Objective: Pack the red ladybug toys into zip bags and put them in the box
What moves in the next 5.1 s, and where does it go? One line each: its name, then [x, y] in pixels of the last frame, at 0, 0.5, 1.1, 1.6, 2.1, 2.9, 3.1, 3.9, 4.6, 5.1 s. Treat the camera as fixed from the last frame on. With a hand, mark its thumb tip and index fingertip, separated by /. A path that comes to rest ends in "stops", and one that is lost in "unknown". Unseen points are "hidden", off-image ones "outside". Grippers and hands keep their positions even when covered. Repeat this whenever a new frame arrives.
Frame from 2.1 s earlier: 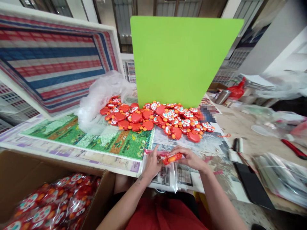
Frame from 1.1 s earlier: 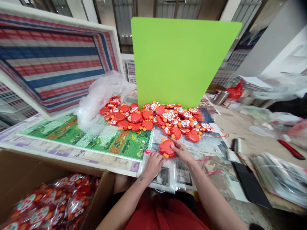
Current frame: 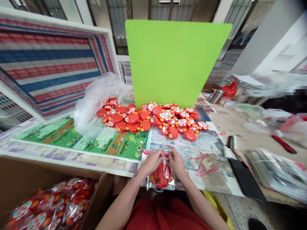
red ladybug toy: [162, 174] [163, 172] [163, 173] [166, 172] [165, 174] [167, 174] [167, 172] [164, 172] [162, 166] [53, 191]
clear bag with pink strip: [160, 171] [161, 169] [160, 169] [163, 170] [162, 170] [163, 171] [162, 170] [162, 171] [160, 167] [53, 192]
left hand: [163, 157]/[164, 158] [155, 156]/[155, 156] [158, 157]/[159, 156] [159, 157]/[162, 156] [160, 158]/[165, 158] [160, 157]/[165, 156] [160, 157]/[163, 155] [157, 157]/[157, 156] [155, 154]/[153, 153] [103, 159]/[104, 151]
right hand: [170, 153]/[167, 146] [159, 152]/[155, 151] [158, 154]/[153, 148] [172, 149]/[169, 145] [161, 153]/[156, 149] [164, 152]/[165, 153] [178, 149]/[178, 151] [171, 159]/[171, 158] [171, 153]/[172, 150] [172, 132]/[177, 130]

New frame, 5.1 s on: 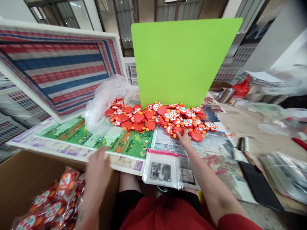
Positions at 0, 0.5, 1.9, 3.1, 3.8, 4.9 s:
red ladybug toy: [178, 132] [186, 139] [165, 172] [169, 170] [168, 169] [64, 173]
clear bag with pink strip: [162, 169] [164, 168] [164, 169] [165, 168] [165, 168] [64, 175]
left hand: [110, 155]/[111, 148] [164, 158]/[162, 155] [165, 155]/[166, 156] [161, 155]/[161, 154] [159, 156]/[159, 155] [109, 152]/[108, 144]
right hand: [177, 131]/[183, 130] [186, 141]/[187, 138] [174, 151]/[170, 147] [197, 151]/[196, 151] [176, 156]/[175, 155] [190, 135]/[195, 133]

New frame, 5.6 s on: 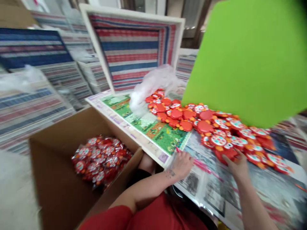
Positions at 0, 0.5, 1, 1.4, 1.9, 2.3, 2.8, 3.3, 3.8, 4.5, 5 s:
red ladybug toy: [229, 158] [214, 158] [203, 157] [199, 164] [197, 164] [193, 171] [191, 169] [199, 170] [194, 172] [191, 176] [191, 178]
left hand: [192, 164]/[190, 162] [194, 165]/[192, 149] [196, 166]/[194, 166] [194, 164]/[193, 164] [193, 167]/[192, 167] [193, 169]/[191, 167] [189, 170]/[186, 167] [188, 165]/[185, 163] [192, 168]/[188, 165] [182, 154]/[179, 153] [187, 161]/[188, 159]

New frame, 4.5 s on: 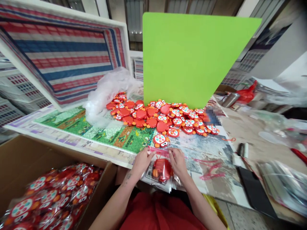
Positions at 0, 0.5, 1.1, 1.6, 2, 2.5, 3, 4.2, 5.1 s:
red ladybug toy: [162, 170] [163, 171] [166, 169] [166, 170] [165, 168] [168, 168] [130, 148] hidden hidden
clear bag with pink strip: [160, 168] [160, 169] [162, 168] [163, 169] [162, 170] [165, 169] [127, 148] hidden hidden
red ladybug toy: [160, 139] [160, 139] [160, 139] [160, 139] [160, 139] [160, 139] [160, 139] [179, 147] [164, 158]
left hand: [154, 152]/[151, 151] [159, 157]/[160, 154] [160, 157]/[165, 154] [162, 156]/[159, 159] [158, 155]/[158, 155] [157, 153]/[156, 157] [120, 142]/[119, 137] [162, 157]/[162, 152] [162, 156]/[163, 157]
right hand: [170, 152]/[166, 151] [161, 153]/[158, 148] [174, 149]/[172, 146] [203, 156]/[200, 153] [174, 158]/[173, 156] [178, 156]/[178, 159] [167, 144]/[165, 140] [181, 147]/[182, 143] [169, 147]/[168, 151]

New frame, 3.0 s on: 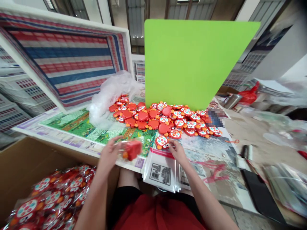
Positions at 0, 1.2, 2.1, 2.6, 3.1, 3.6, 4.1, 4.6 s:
red ladybug toy: [162, 141] [181, 148] [167, 159] [165, 175] [167, 171] [168, 174] [169, 171] [168, 168]
left hand: [124, 143]/[122, 139] [164, 158]/[164, 154] [164, 158]/[166, 159] [165, 157]/[166, 157] [160, 154]/[161, 155] [162, 157]/[166, 155] [162, 154]/[164, 152] [161, 153]/[159, 151]
right hand: [169, 145]/[167, 142] [183, 149]/[184, 145] [171, 149]/[170, 153] [174, 153]/[172, 146] [170, 152]/[168, 144] [168, 150]/[166, 144] [182, 150]/[180, 147] [236, 173]/[254, 174]

